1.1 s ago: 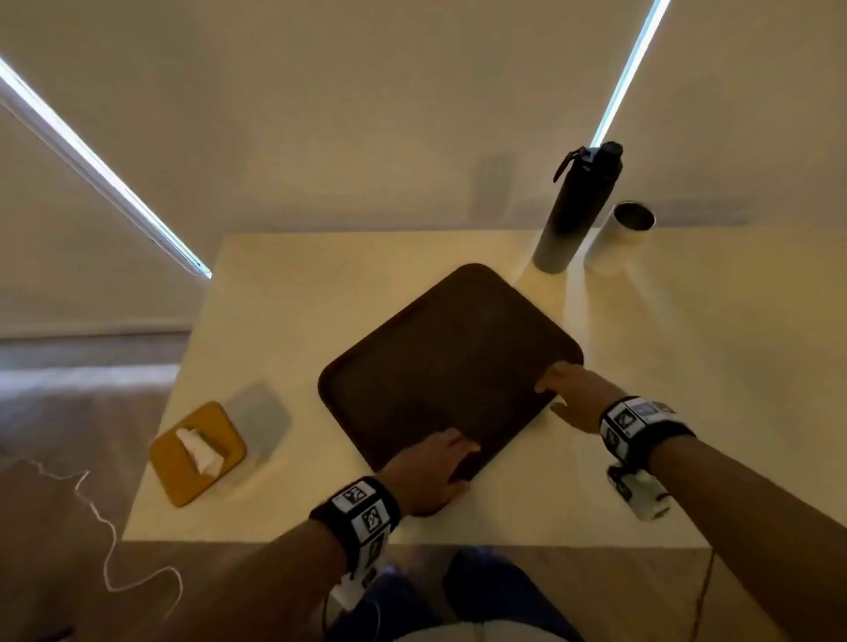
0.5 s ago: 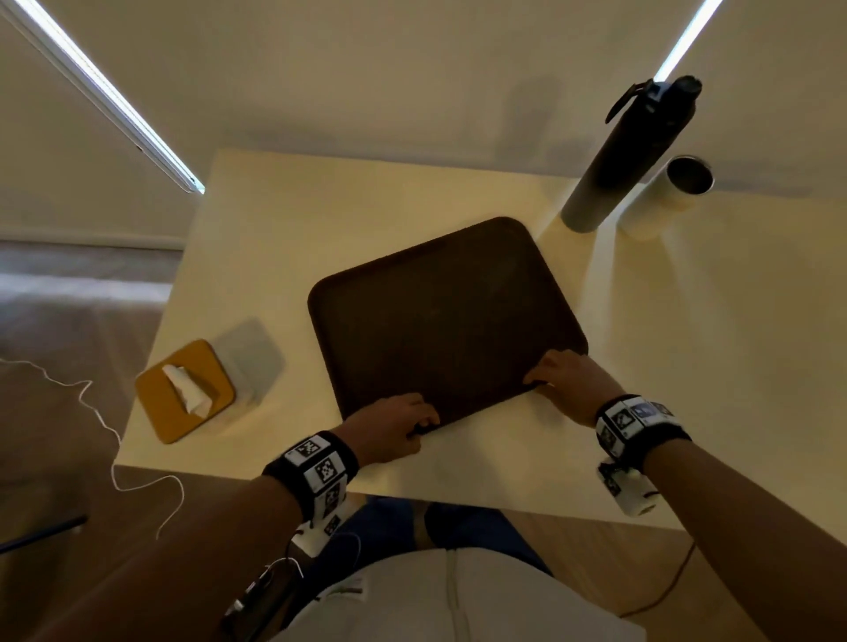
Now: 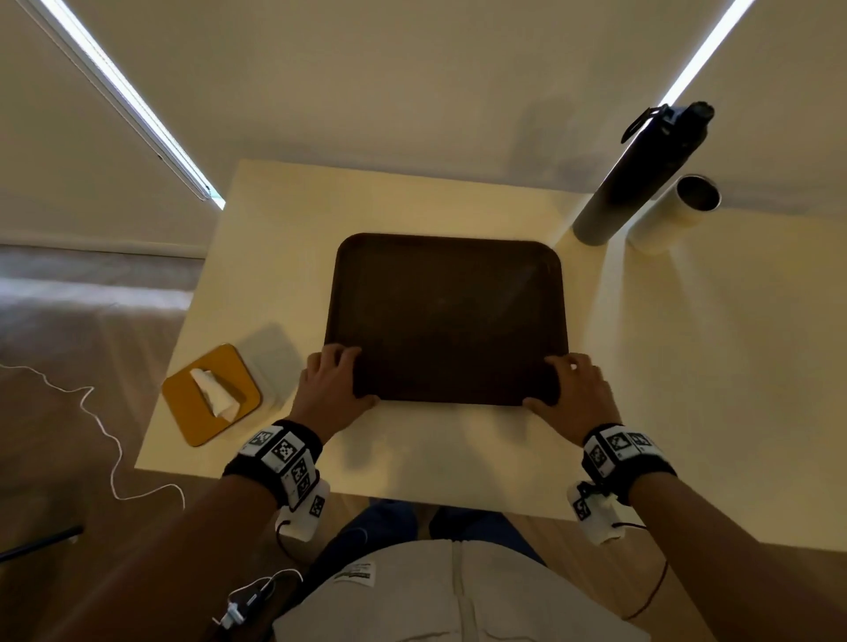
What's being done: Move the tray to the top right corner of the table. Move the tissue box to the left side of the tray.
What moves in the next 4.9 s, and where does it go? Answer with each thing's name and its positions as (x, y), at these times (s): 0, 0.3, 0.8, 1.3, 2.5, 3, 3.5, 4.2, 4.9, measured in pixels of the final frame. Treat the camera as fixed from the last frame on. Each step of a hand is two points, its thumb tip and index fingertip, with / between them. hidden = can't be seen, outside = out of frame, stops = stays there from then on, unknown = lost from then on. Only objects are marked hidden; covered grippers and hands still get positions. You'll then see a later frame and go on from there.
dark brown tray: (447, 315) (449, 317) (440, 278) (443, 259) stops
tissue box with orange lid: (212, 394) (212, 394) (212, 394) (212, 394) (212, 394) (221, 382) (255, 227) (276, 182) (280, 184)
left hand: (378, 399)/(356, 350) (372, 398)/(323, 348) (363, 347)/(320, 301) (364, 324)/(323, 278) (218, 441)/(167, 359) (196, 435)/(192, 341) (241, 272)/(224, 195) (266, 216)/(245, 154) (250, 209)/(256, 170)
right hand: (527, 400)/(549, 363) (535, 402)/(569, 363) (515, 365)/(548, 329) (515, 347)/(548, 312) (295, 406)/(295, 345) (233, 415)/(246, 348) (270, 253)/(280, 212) (293, 203)/(306, 169) (249, 212)/(307, 184)

